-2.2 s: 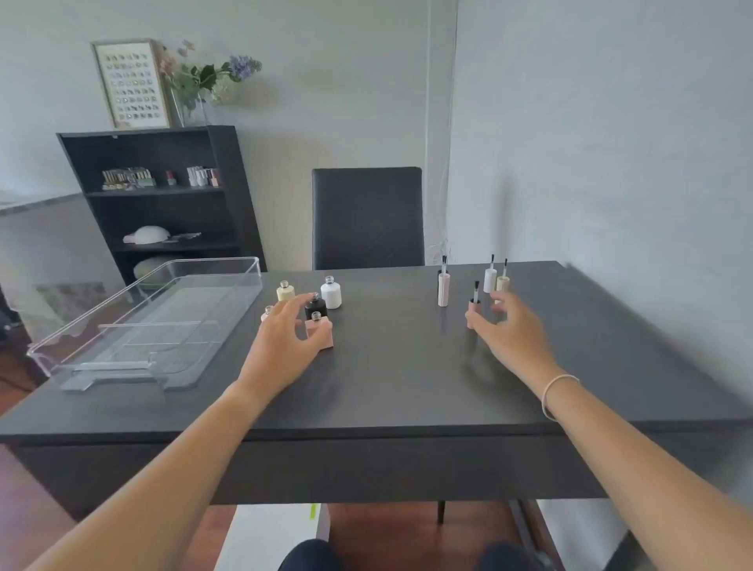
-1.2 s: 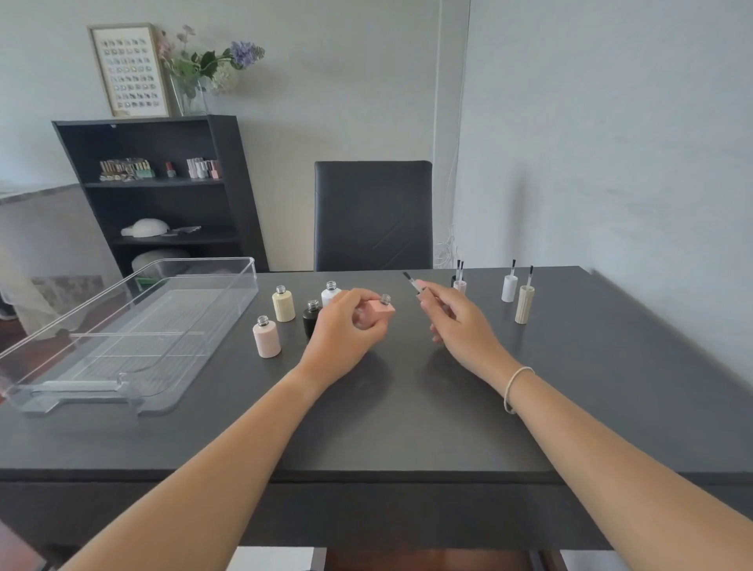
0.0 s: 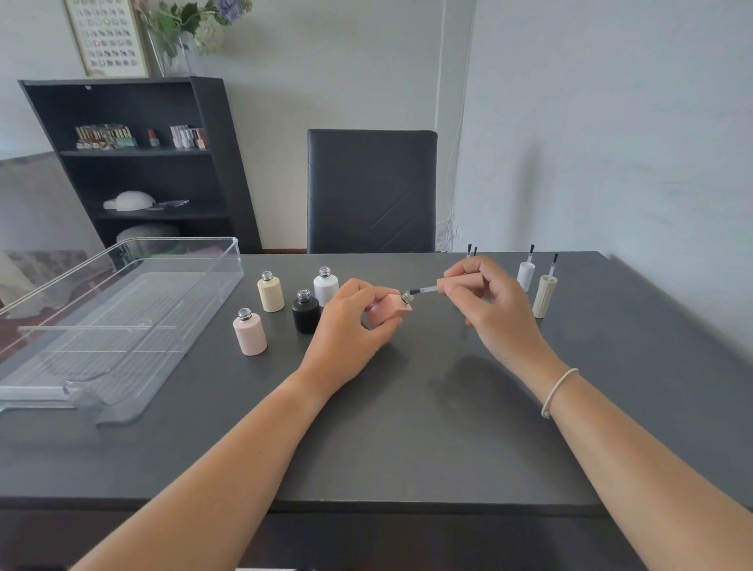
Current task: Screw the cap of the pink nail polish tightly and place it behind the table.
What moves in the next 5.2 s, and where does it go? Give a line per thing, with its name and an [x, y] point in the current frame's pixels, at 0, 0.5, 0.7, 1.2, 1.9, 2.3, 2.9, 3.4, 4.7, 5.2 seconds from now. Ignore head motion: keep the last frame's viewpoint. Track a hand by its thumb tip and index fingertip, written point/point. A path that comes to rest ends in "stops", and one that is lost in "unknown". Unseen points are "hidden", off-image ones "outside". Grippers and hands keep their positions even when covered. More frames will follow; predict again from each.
pink square nail polish bottle: [389, 310] [390, 313] [394, 317] [394, 316] [393, 317] [394, 317] [393, 316] [413, 298] [402, 265] [402, 265]
pink brush cap: [460, 283] [452, 290] [439, 301] [435, 304] [427, 310] [427, 310] [432, 305] [429, 270] [402, 237] [402, 237]
left hand: [400, 315]/[405, 294] [403, 319]/[409, 297] [410, 325]/[413, 303] [410, 325]/[413, 307] [405, 326]/[414, 308] [408, 325]/[416, 308] [408, 324]/[414, 305] [394, 345]/[391, 310] [392, 347]/[390, 331] [384, 342]/[387, 334]
right hand: [444, 282]/[446, 284] [442, 294]/[434, 292] [434, 306]/[424, 300] [425, 306]/[423, 304] [428, 299]/[439, 320] [436, 290]/[439, 310] [431, 302]/[436, 301] [425, 256]/[436, 269] [407, 203]/[413, 201] [469, 293]/[483, 287]

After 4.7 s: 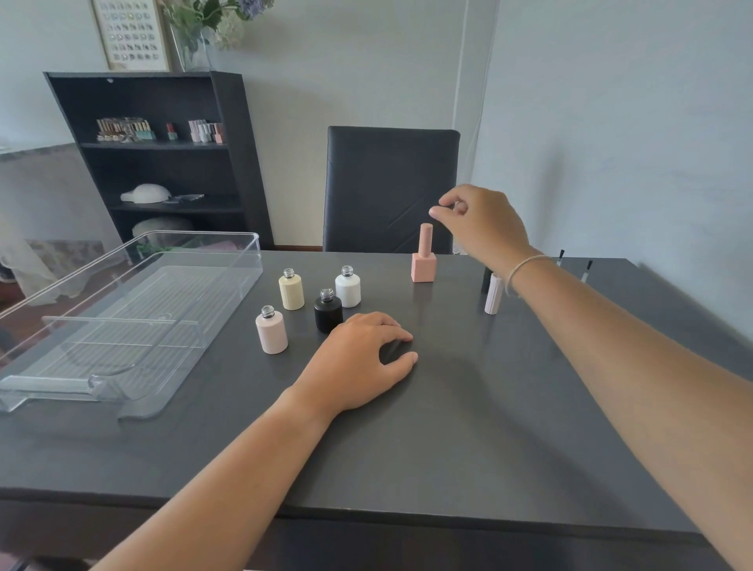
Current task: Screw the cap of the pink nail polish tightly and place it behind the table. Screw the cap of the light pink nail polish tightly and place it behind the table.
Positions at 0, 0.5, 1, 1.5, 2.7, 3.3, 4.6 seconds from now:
light pink nail polish bottle: [272, 332] [272, 332] [272, 332] [270, 325] [415, 299] [417, 303] [426, 309]
light pink brush cap: [494, 294] [494, 294] [494, 294] [475, 303] [509, 279] [504, 281] [477, 299]
left hand: [416, 352]/[414, 335] [408, 346]/[411, 337] [286, 316]/[277, 294] [284, 328]/[266, 312] [426, 310]/[420, 284] [428, 315]/[425, 289] [439, 319]/[439, 293]
right hand: [435, 203]/[441, 202] [498, 298]/[511, 293] [494, 290]/[500, 298] [465, 300]/[470, 304] [498, 277]/[495, 277] [494, 280]/[489, 280] [469, 292]/[476, 306]

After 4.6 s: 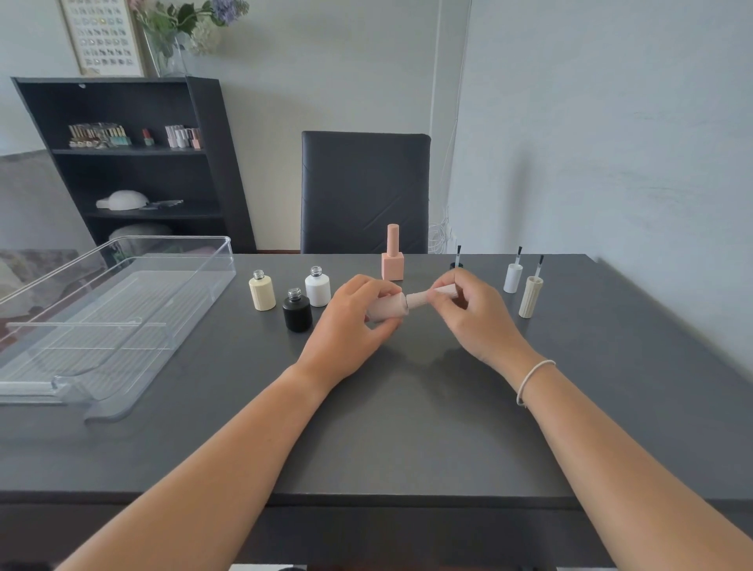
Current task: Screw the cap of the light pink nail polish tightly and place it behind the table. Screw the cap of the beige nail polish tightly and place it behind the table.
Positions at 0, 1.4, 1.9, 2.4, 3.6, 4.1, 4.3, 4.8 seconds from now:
light pink nail polish bottle: [387, 306] [386, 306] [398, 297] [364, 272] stops
light pink brush cap: [431, 295] [428, 294] [419, 261] [364, 239] stops
beige ribbed brush cap: [531, 297] [531, 297] [531, 297] [531, 297] [531, 297] [531, 297] [537, 289] [410, 286]
left hand: [401, 316]/[401, 291] [400, 314]/[401, 291] [391, 345]/[385, 299] [386, 348]/[380, 319] [374, 334]/[373, 321] [368, 334]/[372, 323] [368, 336]/[373, 328] [324, 306]/[336, 299]
right hand: [428, 289]/[435, 303] [428, 289]/[438, 304] [417, 254]/[424, 265] [359, 231]/[369, 240] [451, 286]/[452, 296] [519, 281]/[542, 284] [529, 288]/[527, 303] [399, 283]/[409, 294]

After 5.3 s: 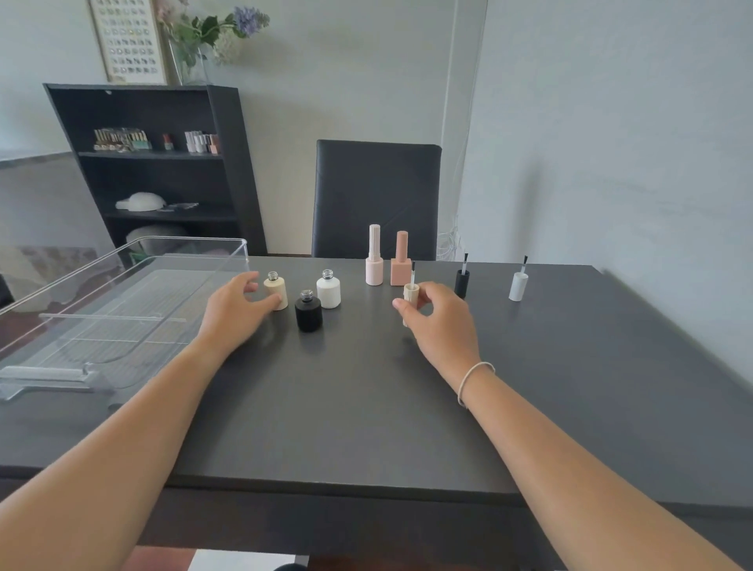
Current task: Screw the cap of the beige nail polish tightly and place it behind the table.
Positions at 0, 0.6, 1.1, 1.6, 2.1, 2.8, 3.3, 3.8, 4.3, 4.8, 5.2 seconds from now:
beige nail polish bottle: [275, 292] [289, 248] [369, 306] [370, 307] [371, 311] [376, 318] [374, 316] [372, 317] [372, 318] [371, 317] [380, 284]
beige ribbed brush cap: [409, 298] [413, 294] [445, 282] [449, 288] [448, 289] [418, 305] [419, 304] [413, 305] [410, 308] [413, 305] [420, 269]
left hand: [278, 295]/[257, 273] [296, 250]/[292, 232] [381, 314]/[378, 293] [385, 317]/[382, 293] [386, 321]/[386, 296] [391, 328]/[395, 302] [391, 326]/[392, 299] [388, 327]/[391, 299] [387, 327]/[390, 300] [388, 327]/[390, 300] [354, 295]/[345, 261]
right hand: [398, 295]/[406, 303] [401, 289]/[407, 299] [433, 273]/[438, 277] [430, 277]/[439, 289] [429, 279]/[438, 290] [412, 284]/[431, 316] [411, 296]/[418, 302] [410, 291]/[425, 315] [413, 289]/[427, 318] [412, 297]/[420, 311] [421, 260]/[424, 276]

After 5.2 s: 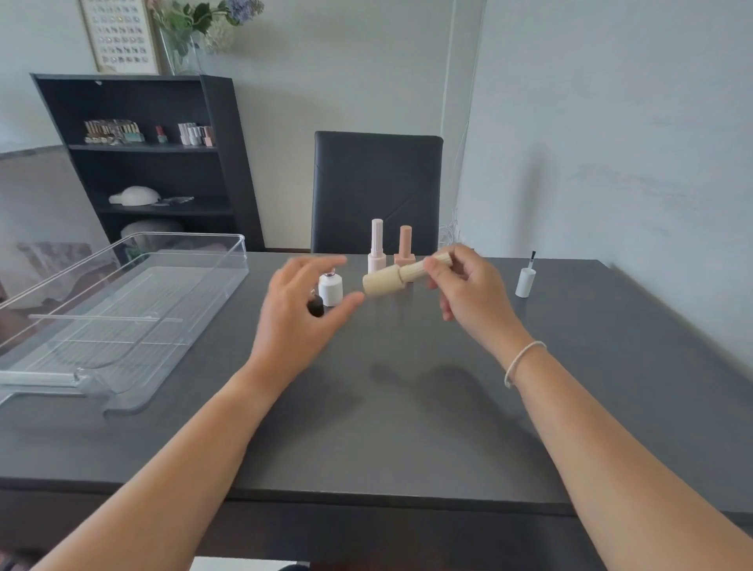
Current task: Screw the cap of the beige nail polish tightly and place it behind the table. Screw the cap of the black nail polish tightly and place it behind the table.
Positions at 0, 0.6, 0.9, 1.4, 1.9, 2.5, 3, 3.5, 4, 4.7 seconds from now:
beige nail polish bottle: [384, 281] [345, 257] [354, 268] stops
beige ribbed brush cap: [426, 266] [346, 225] [351, 236] stops
black nail polish bottle: [315, 306] [305, 307] [304, 306] [304, 307] [311, 301] [328, 309] [327, 309] [325, 309] [328, 315] [339, 318]
black brush cap: [467, 269] [467, 269] [467, 269] [467, 269] [467, 271] [467, 273] [400, 290] [396, 292] [388, 296] [379, 303]
left hand: [357, 294]/[348, 258] [317, 319]/[309, 301] [317, 318]/[308, 301] [316, 317]/[309, 300] [321, 310]/[313, 290] [333, 322]/[327, 297] [335, 321]/[328, 293] [337, 323]/[330, 294] [339, 328]/[335, 298] [349, 332]/[350, 302]
right hand: [427, 257]/[429, 274] [343, 221]/[343, 218] [352, 226]/[349, 220] [356, 227]/[352, 219] [412, 249]/[410, 237] [461, 273]/[470, 263] [391, 286]/[374, 282] [385, 292]/[383, 290] [376, 300]/[372, 292] [367, 304]/[371, 310]

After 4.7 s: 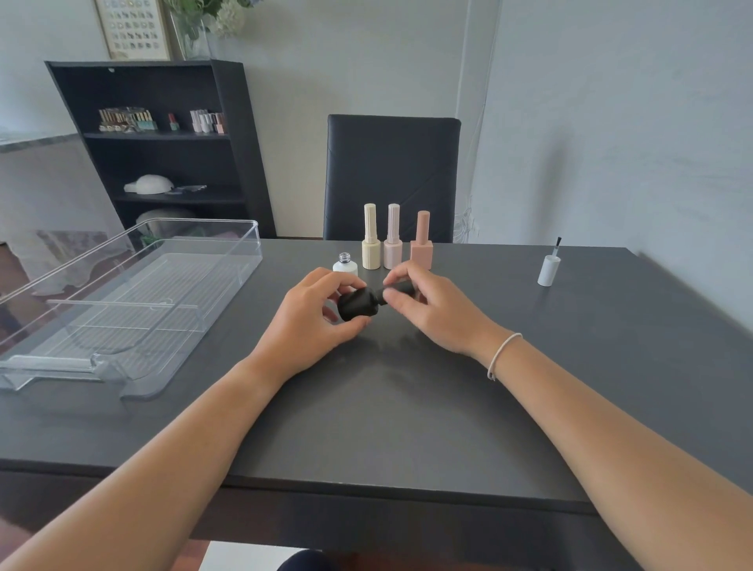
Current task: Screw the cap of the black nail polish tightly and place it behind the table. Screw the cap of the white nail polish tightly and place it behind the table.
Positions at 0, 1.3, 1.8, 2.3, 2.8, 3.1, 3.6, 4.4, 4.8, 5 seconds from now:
black nail polish bottle: [356, 305] [360, 307] [392, 293] [455, 258] stops
black brush cap: [398, 290] [396, 299] [416, 267] [458, 229] stops
white nail polish bottle: [345, 266] [345, 266] [345, 266] [346, 271] [349, 276] [352, 279] [364, 276] [365, 281] [369, 285] [376, 288]
white brush cap: [548, 270] [548, 270] [548, 270] [548, 270] [548, 270] [548, 270] [507, 259] [434, 264] [423, 269] [413, 277]
left hand: [367, 320]/[367, 288] [370, 322]/[372, 291] [366, 294]/[356, 265] [357, 279]/[336, 255] [355, 280]/[342, 264] [357, 282]/[349, 264] [371, 282]/[364, 261] [378, 293]/[371, 266] [384, 296]/[379, 271] [390, 301]/[386, 273]
right hand: [385, 290]/[389, 297] [396, 270]/[418, 313] [412, 263]/[414, 273] [455, 227]/[457, 239] [467, 229]/[466, 227] [548, 228]/[589, 223] [505, 251]/[505, 257] [418, 267]/[420, 262] [408, 273]/[407, 267] [398, 272]/[407, 284]

